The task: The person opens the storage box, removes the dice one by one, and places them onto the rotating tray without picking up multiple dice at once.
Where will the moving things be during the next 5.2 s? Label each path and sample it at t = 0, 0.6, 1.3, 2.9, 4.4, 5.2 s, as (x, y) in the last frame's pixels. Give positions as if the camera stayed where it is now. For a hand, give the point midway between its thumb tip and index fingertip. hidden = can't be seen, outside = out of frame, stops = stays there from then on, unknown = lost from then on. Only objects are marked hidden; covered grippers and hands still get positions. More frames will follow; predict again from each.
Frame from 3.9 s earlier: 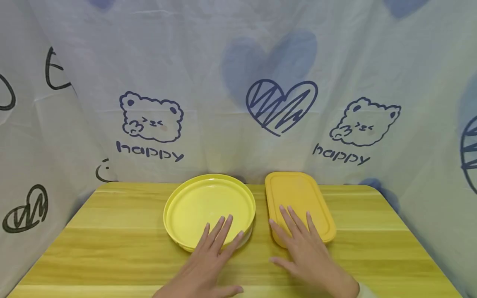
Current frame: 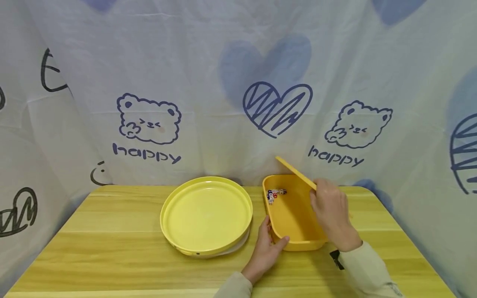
orange-yellow rectangular box lid: (307, 181) (344, 190) (352, 217) (347, 219) stops
left hand: (273, 221) (273, 221) (273, 222) (204, 232) (211, 247) (211, 247)
right hand: (310, 185) (360, 193) (369, 225) (372, 220) (287, 168) (283, 187)

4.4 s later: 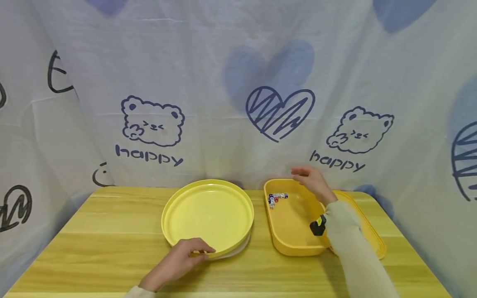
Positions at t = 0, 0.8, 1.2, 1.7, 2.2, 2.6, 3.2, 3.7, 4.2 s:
dark blue die: (286, 196) (286, 196) (286, 195) (288, 193) (288, 179) (278, 181) (255, 206) (237, 218) (232, 225)
right hand: (288, 171) (284, 190) (282, 194) (284, 191) (283, 179) (275, 181) (251, 205) (234, 216) (230, 222)

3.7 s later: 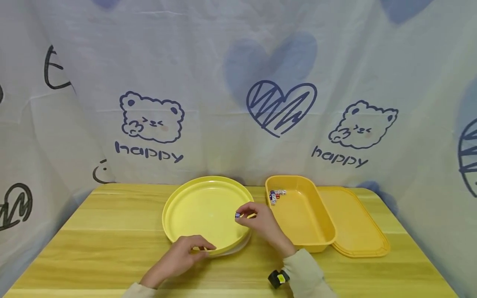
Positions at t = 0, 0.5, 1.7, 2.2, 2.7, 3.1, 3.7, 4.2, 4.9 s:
dark blue die: (238, 215) (233, 222) (234, 233) stops
right hand: (235, 213) (231, 219) (233, 202) (251, 167) (273, 163) (279, 178) (279, 188) (280, 192) (277, 184)

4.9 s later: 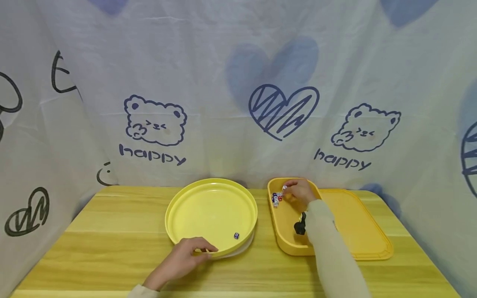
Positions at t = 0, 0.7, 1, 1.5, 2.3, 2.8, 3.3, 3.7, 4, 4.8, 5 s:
white die: (285, 188) (279, 181) (277, 179) (262, 198) (249, 212) (237, 224) (231, 231) (231, 230) (234, 242) stops
right hand: (280, 187) (274, 180) (272, 179) (258, 196) (246, 209) (234, 221) (230, 227) (230, 227) (230, 226) (229, 222) (235, 206)

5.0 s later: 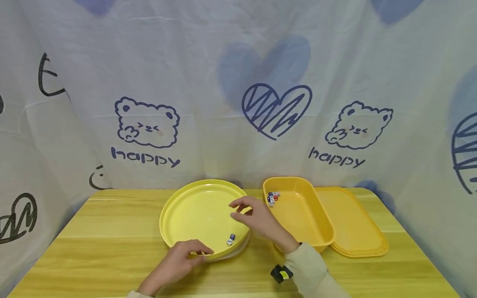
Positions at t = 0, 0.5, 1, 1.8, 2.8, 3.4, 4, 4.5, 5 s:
white die: (278, 194) (278, 194) (278, 194) (278, 194) (279, 195) (281, 188) (278, 178) (269, 174) (258, 200)
right hand: (230, 207) (259, 167) (273, 167) (275, 189) (275, 194) (276, 188) (274, 176) (265, 174) (254, 198)

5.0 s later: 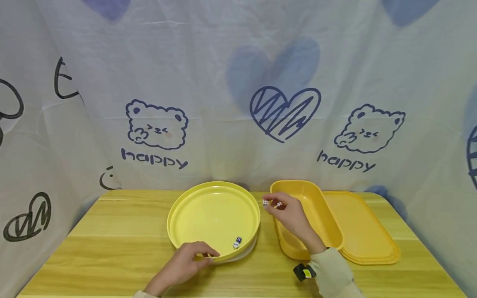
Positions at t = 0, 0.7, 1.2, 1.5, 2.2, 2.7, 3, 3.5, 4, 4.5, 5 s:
white die: (265, 202) (248, 217) (241, 231) (241, 231) (242, 230) (245, 209) stops
right hand: (261, 201) (244, 216) (237, 227) (237, 226) (238, 227) (236, 225) (240, 219) (266, 179) (276, 173) (278, 189) (281, 197)

